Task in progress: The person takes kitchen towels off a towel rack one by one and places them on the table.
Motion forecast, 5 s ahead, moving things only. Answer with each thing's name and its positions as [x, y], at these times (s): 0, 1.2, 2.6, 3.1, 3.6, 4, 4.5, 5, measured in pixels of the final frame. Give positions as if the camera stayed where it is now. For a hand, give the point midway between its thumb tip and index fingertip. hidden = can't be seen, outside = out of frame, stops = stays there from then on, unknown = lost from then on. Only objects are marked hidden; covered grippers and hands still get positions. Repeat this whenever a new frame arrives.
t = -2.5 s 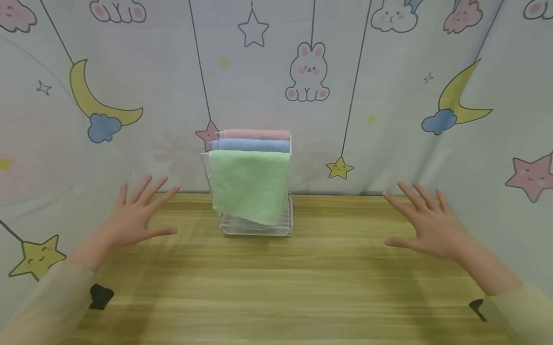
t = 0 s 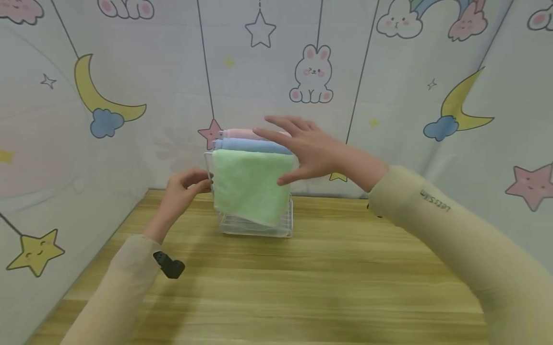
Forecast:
right hand: [263, 158] [248, 159] [245, 158] [247, 158] [246, 157] [246, 155] [248, 155] [245, 140]

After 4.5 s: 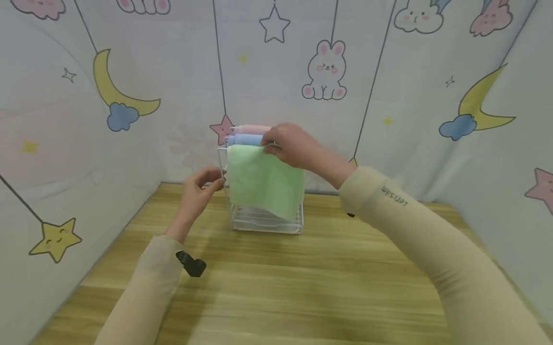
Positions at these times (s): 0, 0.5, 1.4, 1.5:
green towel: [266, 179] [264, 170] [337, 96] [347, 109]
right hand: [260, 151] [258, 136] [339, 40] [348, 56]

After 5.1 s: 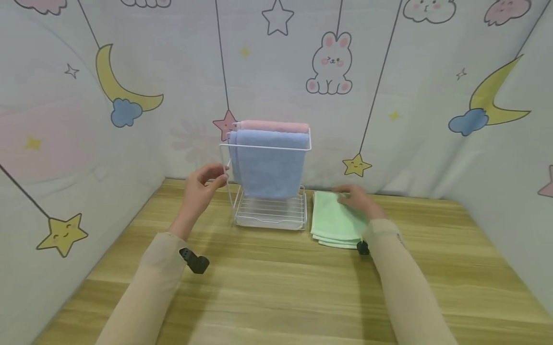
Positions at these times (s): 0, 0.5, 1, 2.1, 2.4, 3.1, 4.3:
right hand: [329, 195] [332, 175] [322, 134] [269, 124] [265, 132] [267, 139] [269, 134]

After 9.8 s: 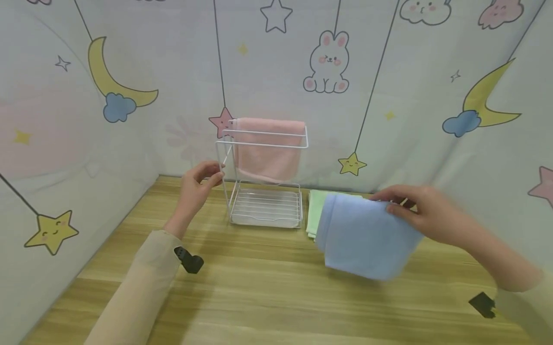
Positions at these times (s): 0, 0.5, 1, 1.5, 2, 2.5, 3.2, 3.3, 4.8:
blue towel: [368, 236] [356, 294] [349, 290] stops
right hand: [371, 204] [354, 245] [340, 243] [337, 246] [337, 246] [337, 246] [342, 230] [343, 225] [284, 111]

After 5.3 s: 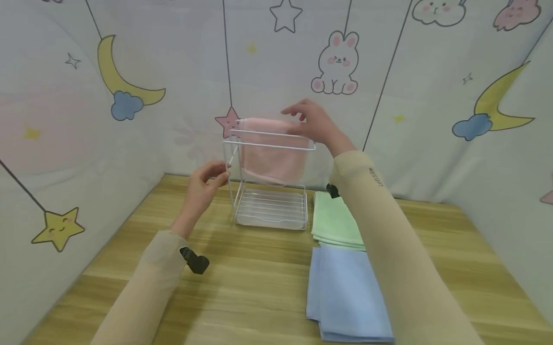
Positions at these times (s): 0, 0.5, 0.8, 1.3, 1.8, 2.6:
pink towel: [274, 151] [274, 151] [275, 151] [275, 151] [275, 151] [280, 110]
right hand: [280, 123] [281, 125] [281, 124] [282, 122] [281, 121] [286, 73]

